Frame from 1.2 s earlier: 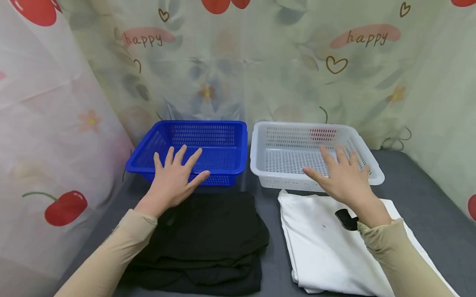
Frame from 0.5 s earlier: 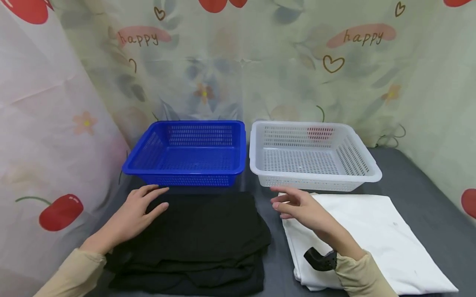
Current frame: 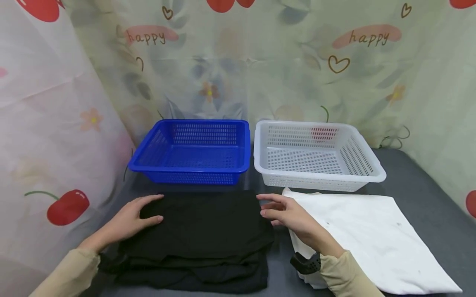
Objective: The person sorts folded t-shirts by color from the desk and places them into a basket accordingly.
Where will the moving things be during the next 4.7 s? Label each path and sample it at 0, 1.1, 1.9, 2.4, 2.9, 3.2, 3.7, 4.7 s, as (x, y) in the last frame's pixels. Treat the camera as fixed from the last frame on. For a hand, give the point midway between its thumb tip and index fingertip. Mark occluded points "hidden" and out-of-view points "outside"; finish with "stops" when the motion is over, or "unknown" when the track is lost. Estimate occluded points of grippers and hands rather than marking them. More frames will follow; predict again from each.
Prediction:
folded black t-shirt: (199, 228) (200, 227) (199, 227) (201, 221) (201, 199) (199, 166) (198, 144) (198, 156)
left hand: (167, 203) (166, 205) (167, 209) (166, 201) (160, 177) (161, 148) (169, 126) (189, 175)
right hand: (258, 203) (247, 202) (243, 208) (250, 200) (254, 182) (246, 154) (237, 136) (251, 180)

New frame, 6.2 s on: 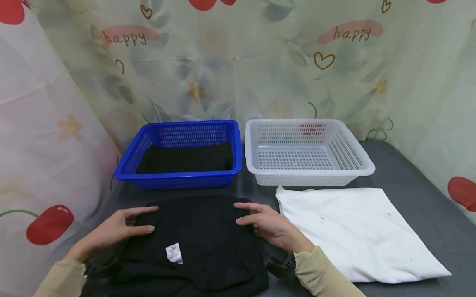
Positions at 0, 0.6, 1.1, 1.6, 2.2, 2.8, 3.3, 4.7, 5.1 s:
folded black t-shirt with white tag: (194, 243) (194, 242) (194, 235) (194, 220) (190, 193) (184, 149) (183, 147) (189, 155) (189, 155)
left hand: (160, 214) (158, 213) (152, 203) (149, 191) (139, 164) (147, 124) (151, 128) (194, 134) (243, 176)
right hand: (235, 210) (239, 213) (241, 203) (242, 180) (243, 153) (230, 125) (226, 129) (249, 135) (308, 157)

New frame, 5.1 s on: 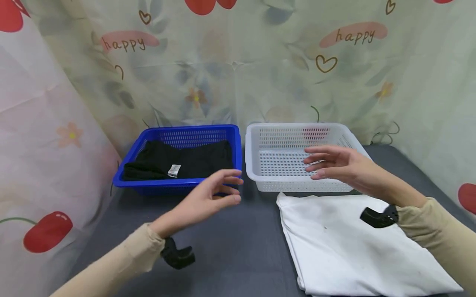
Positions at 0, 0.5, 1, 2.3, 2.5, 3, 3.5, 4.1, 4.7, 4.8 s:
left hand: (241, 183) (282, 211) (299, 221) (308, 226) (308, 224) (309, 222) (307, 221) (301, 216) stops
right hand: (309, 163) (375, 192) (383, 202) (378, 214) (381, 212) (383, 208) (386, 205) (374, 205) (381, 214) (381, 214)

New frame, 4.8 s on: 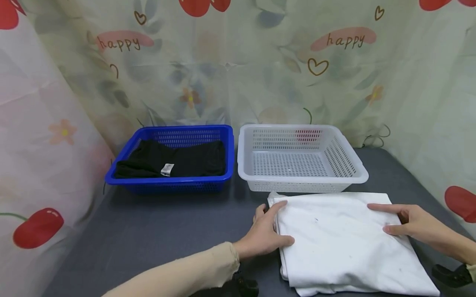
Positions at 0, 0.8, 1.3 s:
folded white t-shirt: (345, 243) (346, 242) (351, 232)
left hand: (288, 217) (294, 215) (288, 205)
right hand: (369, 214) (365, 218) (377, 208)

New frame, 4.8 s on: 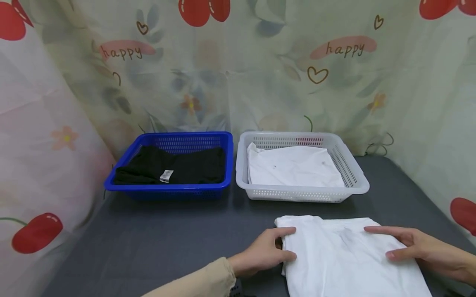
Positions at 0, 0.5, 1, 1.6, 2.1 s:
folded white t-shirt with gray smudge: (347, 260) (347, 258) (338, 250) (329, 228) (308, 159)
left hand: (295, 240) (293, 236) (282, 229) (264, 205) (260, 148)
right hand: (371, 235) (368, 236) (364, 229) (363, 205) (335, 145)

